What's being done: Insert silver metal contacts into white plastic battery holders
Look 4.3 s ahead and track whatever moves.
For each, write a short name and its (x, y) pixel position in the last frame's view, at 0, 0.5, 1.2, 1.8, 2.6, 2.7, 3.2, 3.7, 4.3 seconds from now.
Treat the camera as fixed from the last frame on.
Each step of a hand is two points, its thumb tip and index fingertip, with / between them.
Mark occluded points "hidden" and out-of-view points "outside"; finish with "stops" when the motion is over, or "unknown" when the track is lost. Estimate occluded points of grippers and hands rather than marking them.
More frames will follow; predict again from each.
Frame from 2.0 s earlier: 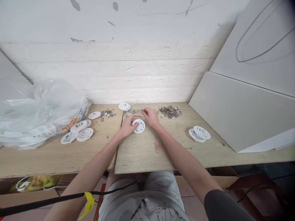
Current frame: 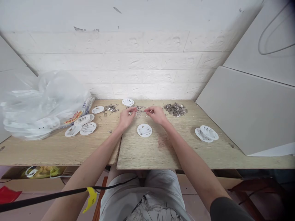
thin silver metal contact strip: hidden hidden hidden hidden (149, 113) (145, 114) (145, 110) (141, 108) (145, 106)
left hand: (135, 112)/(137, 108) (138, 113)/(138, 108) (137, 115)/(138, 116) (135, 116)/(138, 117) (136, 114)/(139, 112) (139, 114)/(141, 112) (140, 113)/(139, 113) (140, 114)/(138, 113) (143, 116)/(142, 115)
right hand: (147, 113)/(144, 111) (146, 114)/(142, 113) (157, 111)/(153, 108) (157, 115)/(153, 115) (154, 115)/(151, 115) (152, 115)/(148, 115) (149, 112)/(147, 112) (139, 114)/(142, 118) (143, 114)/(147, 116)

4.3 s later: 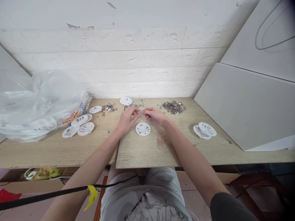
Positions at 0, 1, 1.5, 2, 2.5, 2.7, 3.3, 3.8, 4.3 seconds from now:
round white plastic battery holder: (143, 129) (139, 119) (138, 119) (138, 118) (140, 112) stops
left hand: (141, 115)/(140, 113) (141, 112)/(138, 111) (140, 112)/(139, 112) (140, 110)/(138, 112) (137, 110)/(137, 106) (136, 109)/(137, 106) (139, 111)/(138, 108) (140, 112)/(137, 110) (142, 113)/(138, 110)
right hand: (141, 113)/(145, 115) (140, 111)/(141, 112) (139, 111)/(139, 113) (139, 111)/(139, 113) (141, 108)/(142, 110) (142, 107)/(143, 109) (144, 112)/(144, 113) stops

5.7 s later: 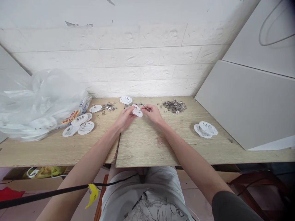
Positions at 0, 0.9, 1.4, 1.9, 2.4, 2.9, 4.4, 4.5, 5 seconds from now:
round white plastic battery holder: (137, 111) (135, 111) (131, 110) (131, 110) (132, 111) (132, 111) (133, 111) stops
thin silver metal contact strip: (142, 105) (140, 105) (138, 113) (138, 113) stops
left hand: (136, 106)/(138, 108) (132, 104)/(137, 106) (127, 103)/(133, 105) (128, 103)/(133, 105) (128, 103)/(134, 105) (129, 103)/(134, 105) (130, 104)/(134, 106) (130, 104)/(134, 105) (134, 105)/(137, 109)
right hand: (142, 110)/(140, 110) (140, 109)/(141, 110) (141, 112)/(137, 112) (141, 113)/(137, 115) (141, 113)/(138, 116) (141, 113)/(139, 116) (142, 113)/(141, 117) stops

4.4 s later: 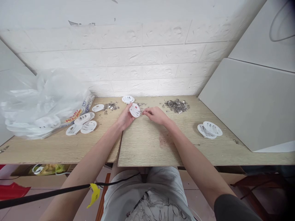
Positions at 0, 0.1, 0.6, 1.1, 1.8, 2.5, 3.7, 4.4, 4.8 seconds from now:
left hand: (132, 103)/(136, 105) (132, 103)/(136, 105) (136, 105)/(139, 108) (136, 105)/(139, 108) (132, 103)/(136, 104) (134, 104)/(138, 105) (135, 104)/(138, 107) (135, 103)/(139, 106) (140, 108)/(142, 111)

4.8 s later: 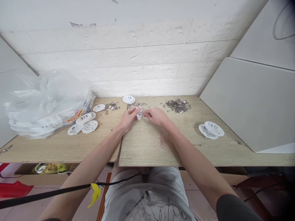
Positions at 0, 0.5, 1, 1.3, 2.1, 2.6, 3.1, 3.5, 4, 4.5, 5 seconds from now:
left hand: (141, 108)/(143, 111) (138, 106)/(139, 111) (136, 105)/(139, 109) (137, 106)/(139, 110) (145, 112)/(143, 119) (143, 109)/(145, 113) (143, 109)/(145, 113) (145, 111)/(147, 116) (144, 111)/(147, 115) (142, 110)/(145, 113) (142, 110)/(145, 113)

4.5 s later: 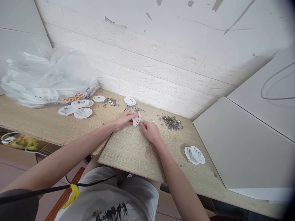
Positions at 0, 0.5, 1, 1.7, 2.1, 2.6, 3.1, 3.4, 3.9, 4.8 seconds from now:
round white plastic battery holder: (136, 120) (137, 120) (137, 120) (138, 120) (139, 118) (139, 120) (137, 125) (135, 134) (129, 137) (131, 137)
thin silver metal contact strip: (140, 122) (140, 122) (140, 122) (142, 119) (144, 117) (142, 116) (141, 117) (145, 115) (148, 114) (145, 115)
left hand: (140, 114)/(141, 118) (140, 114)/(141, 118) (139, 114)/(141, 118) (140, 116)/(144, 117) (140, 116)/(142, 114) (138, 118)/(138, 116) (137, 120)/(138, 119) (136, 130)/(135, 130) (132, 135)/(133, 136) (133, 135)/(132, 134)
right hand: (142, 124)/(139, 125) (142, 124)/(139, 125) (142, 124)/(139, 125) (142, 121)/(139, 122) (143, 119)/(145, 119) (142, 119)/(141, 120) (141, 119)/(140, 117) (146, 117)/(144, 115) stops

